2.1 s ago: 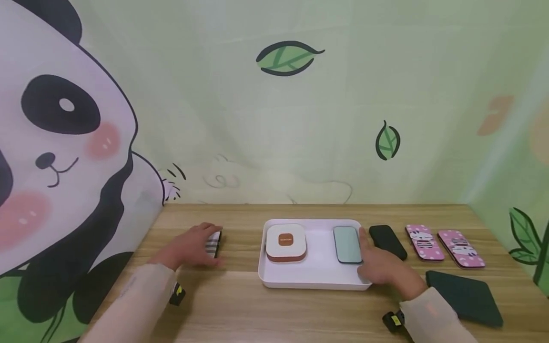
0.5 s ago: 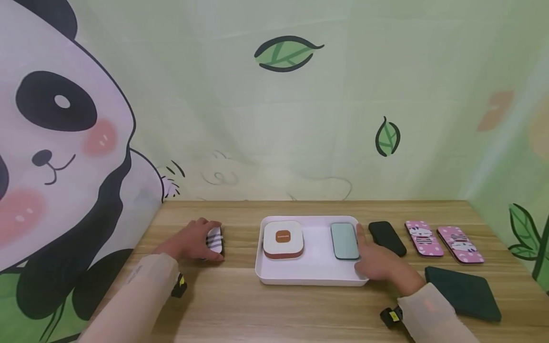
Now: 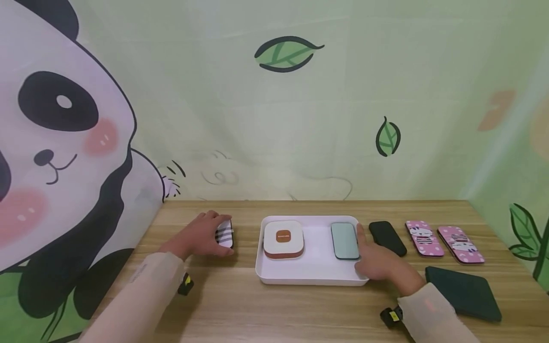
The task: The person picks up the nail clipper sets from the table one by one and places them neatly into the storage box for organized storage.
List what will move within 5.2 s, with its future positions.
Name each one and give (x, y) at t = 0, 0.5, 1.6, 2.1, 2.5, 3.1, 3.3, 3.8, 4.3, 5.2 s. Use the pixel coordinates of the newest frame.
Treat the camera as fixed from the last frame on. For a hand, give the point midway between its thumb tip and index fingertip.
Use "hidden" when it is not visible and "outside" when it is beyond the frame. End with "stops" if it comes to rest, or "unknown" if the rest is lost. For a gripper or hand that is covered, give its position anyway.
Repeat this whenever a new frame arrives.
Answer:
black and white plaid case: (222, 233) (237, 231) (276, 228) (293, 231) (306, 234) (316, 237) (317, 237) (318, 239) (321, 241) (322, 242)
left hand: (233, 229) (247, 226) (283, 225) (298, 227) (309, 229) (317, 232) (318, 234) (319, 236) (322, 239) (320, 243)

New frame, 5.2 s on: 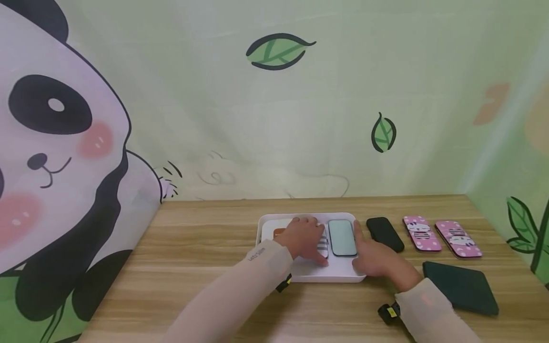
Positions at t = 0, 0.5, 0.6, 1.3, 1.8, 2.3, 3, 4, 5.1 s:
left hand: (317, 240) (315, 241) (315, 241) (318, 235) (313, 229) (308, 224) (291, 206) (268, 205) (273, 216)
right hand: (345, 235) (345, 234) (346, 234) (345, 234) (345, 233) (345, 234) (345, 234) (344, 234) (333, 207)

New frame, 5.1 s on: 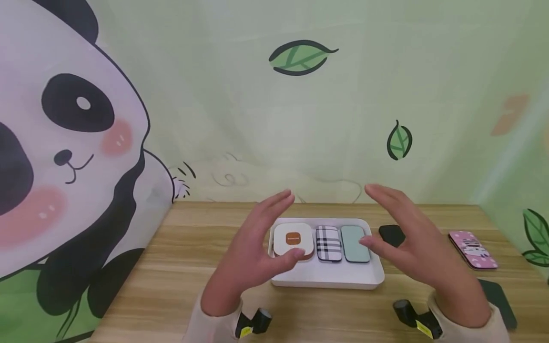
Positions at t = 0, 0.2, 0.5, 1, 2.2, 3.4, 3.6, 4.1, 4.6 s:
left hand: (294, 219) (300, 227) (303, 231) (302, 227) (295, 219) (289, 214) (288, 214) (279, 216) (275, 226)
right hand: (354, 212) (356, 221) (356, 225) (356, 224) (354, 217) (360, 214) stops

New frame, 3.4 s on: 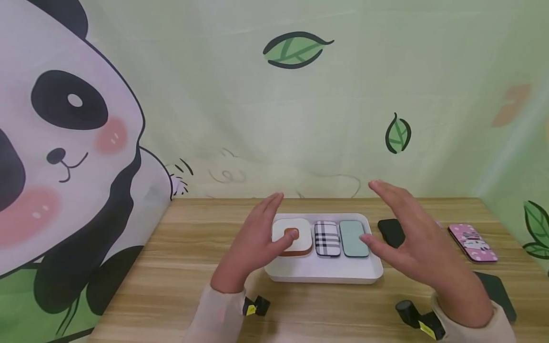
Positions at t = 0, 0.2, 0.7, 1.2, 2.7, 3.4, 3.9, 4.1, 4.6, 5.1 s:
left hand: (286, 210) (285, 210) (277, 212) (273, 222) (269, 232) stops
right hand: (357, 209) (359, 209) (356, 207) (355, 208) (353, 204) (367, 198) (371, 201) (372, 206) (375, 215) (375, 225)

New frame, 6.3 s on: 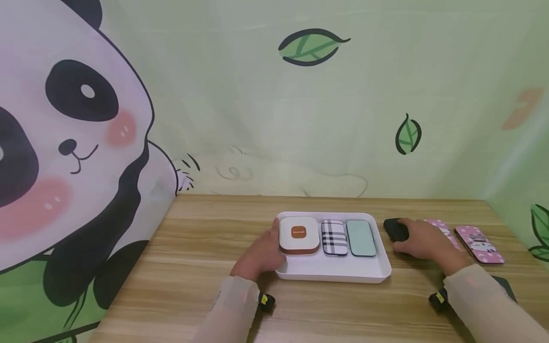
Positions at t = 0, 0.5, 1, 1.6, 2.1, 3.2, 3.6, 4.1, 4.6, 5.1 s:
small black case: (401, 233) (395, 218) (368, 216) (343, 227) (335, 231) stops
right hand: (384, 228) (377, 214) (353, 213) (332, 223) (327, 227) (324, 232) (324, 233) (323, 231) (322, 231) (332, 222)

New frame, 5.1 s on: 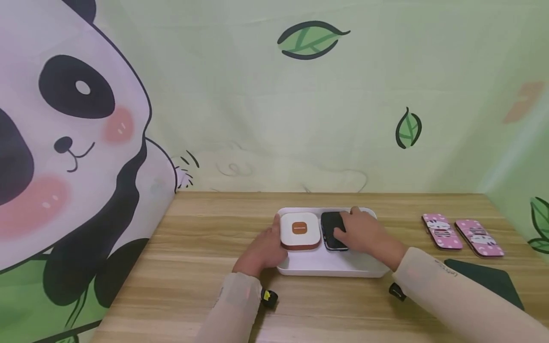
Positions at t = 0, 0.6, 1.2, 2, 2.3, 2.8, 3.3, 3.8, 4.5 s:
right hand: (332, 218) (357, 215) (383, 222) (414, 254) (427, 263) (437, 271) (437, 271) (436, 271) (431, 267)

